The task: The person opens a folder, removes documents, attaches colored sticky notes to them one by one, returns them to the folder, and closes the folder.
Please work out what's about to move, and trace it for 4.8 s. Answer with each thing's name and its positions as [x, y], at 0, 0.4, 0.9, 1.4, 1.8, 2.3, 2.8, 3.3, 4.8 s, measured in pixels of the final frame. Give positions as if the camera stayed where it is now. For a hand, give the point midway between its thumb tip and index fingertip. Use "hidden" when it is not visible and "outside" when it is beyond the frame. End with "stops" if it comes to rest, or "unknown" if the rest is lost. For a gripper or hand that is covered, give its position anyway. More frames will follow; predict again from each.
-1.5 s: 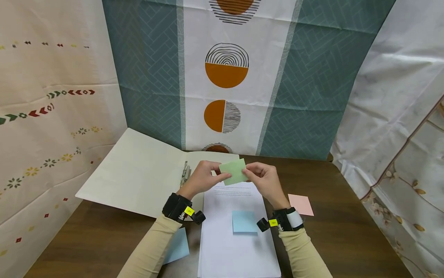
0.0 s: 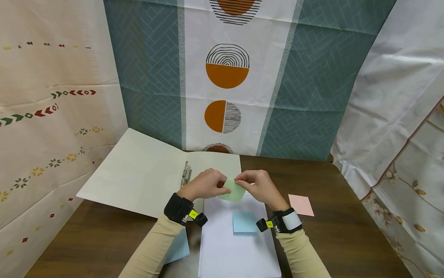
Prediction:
green sticky note pad: [232, 191] [232, 191] [239, 169] [233, 171] [232, 172] [226, 168] [233, 178] [233, 179] [230, 174]
left hand: [225, 193] [225, 189] [224, 173] [223, 176] [225, 175] [219, 173] [232, 184] [232, 186] [227, 180]
right hand: [234, 182] [236, 183] [247, 167] [241, 169] [240, 169] [240, 166] [232, 175] [233, 176] [242, 170]

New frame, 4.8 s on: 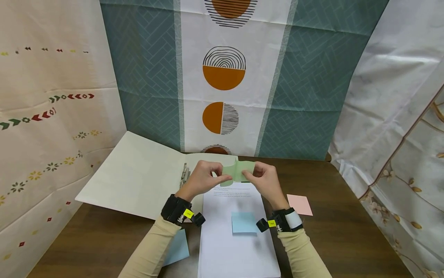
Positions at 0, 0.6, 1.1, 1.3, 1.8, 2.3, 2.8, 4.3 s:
green sticky note pad: [228, 175] [226, 169] [224, 167] [219, 162] [219, 164] [211, 178] [197, 197] [175, 241]
left hand: [225, 181] [218, 173] [215, 170] [211, 167] [209, 170] [200, 179] [189, 196] [173, 233]
right hand: [240, 170] [244, 170] [247, 168] stops

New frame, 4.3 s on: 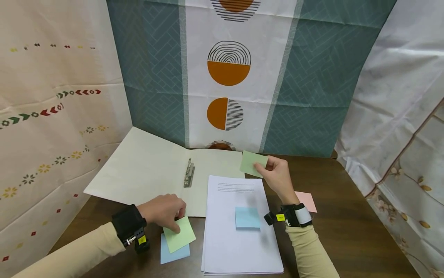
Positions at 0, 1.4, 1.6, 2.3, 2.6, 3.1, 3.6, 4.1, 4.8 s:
green sticky note: [253, 164] [249, 167] [248, 166] [235, 170] [234, 170] [230, 169] [234, 178] [236, 183] [235, 193]
left hand: [177, 227] [216, 189] [218, 183] [224, 170] [223, 169] [214, 168] [219, 172] [224, 175] [222, 185]
right hand: [253, 163] [248, 168] [246, 169] [239, 174] [238, 174] [241, 169] [246, 164] [245, 171] [242, 185]

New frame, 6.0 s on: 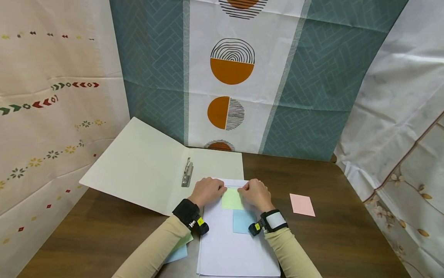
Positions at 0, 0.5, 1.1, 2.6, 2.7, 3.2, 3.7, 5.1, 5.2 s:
left hand: [220, 191] [219, 191] [217, 191] [218, 192] [219, 191] [230, 191] [221, 191] [214, 189] [214, 189]
right hand: [240, 193] [239, 193] [237, 188] [241, 194] [240, 194] [240, 195] [240, 196] [249, 183] [254, 181]

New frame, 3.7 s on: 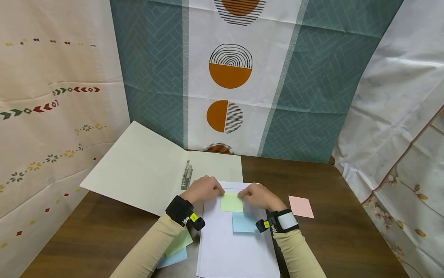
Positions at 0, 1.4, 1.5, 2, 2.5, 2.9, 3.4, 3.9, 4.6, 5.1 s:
green sticky note: [232, 202] [232, 202] [232, 202] [232, 202] [232, 202] [232, 202] [232, 202] [232, 202] [236, 194] [251, 181]
white sheet with a few printed lines: [237, 229] [237, 229] [237, 229] [237, 229] [237, 229] [237, 229] [237, 228] [238, 227] [245, 218] [259, 201]
left hand: [220, 193] [213, 191] [213, 192] [213, 192] [213, 192] [213, 191] [213, 192] [212, 190] [208, 184] [206, 185]
right hand: [240, 198] [249, 186] [253, 183] [264, 188] [275, 195] [256, 194] [253, 197] [256, 203] [263, 188] [278, 176]

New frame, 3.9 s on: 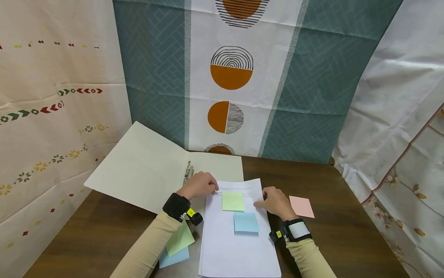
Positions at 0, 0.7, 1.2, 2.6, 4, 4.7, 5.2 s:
green sticky note: [233, 202] [237, 194] [251, 181] [261, 178] stops
white sheet with a few printed lines: [239, 227] [246, 217] [259, 201] [267, 200] stops
right hand: [256, 203] [264, 188] [278, 176] [295, 179] [300, 207] [307, 208] [310, 207]

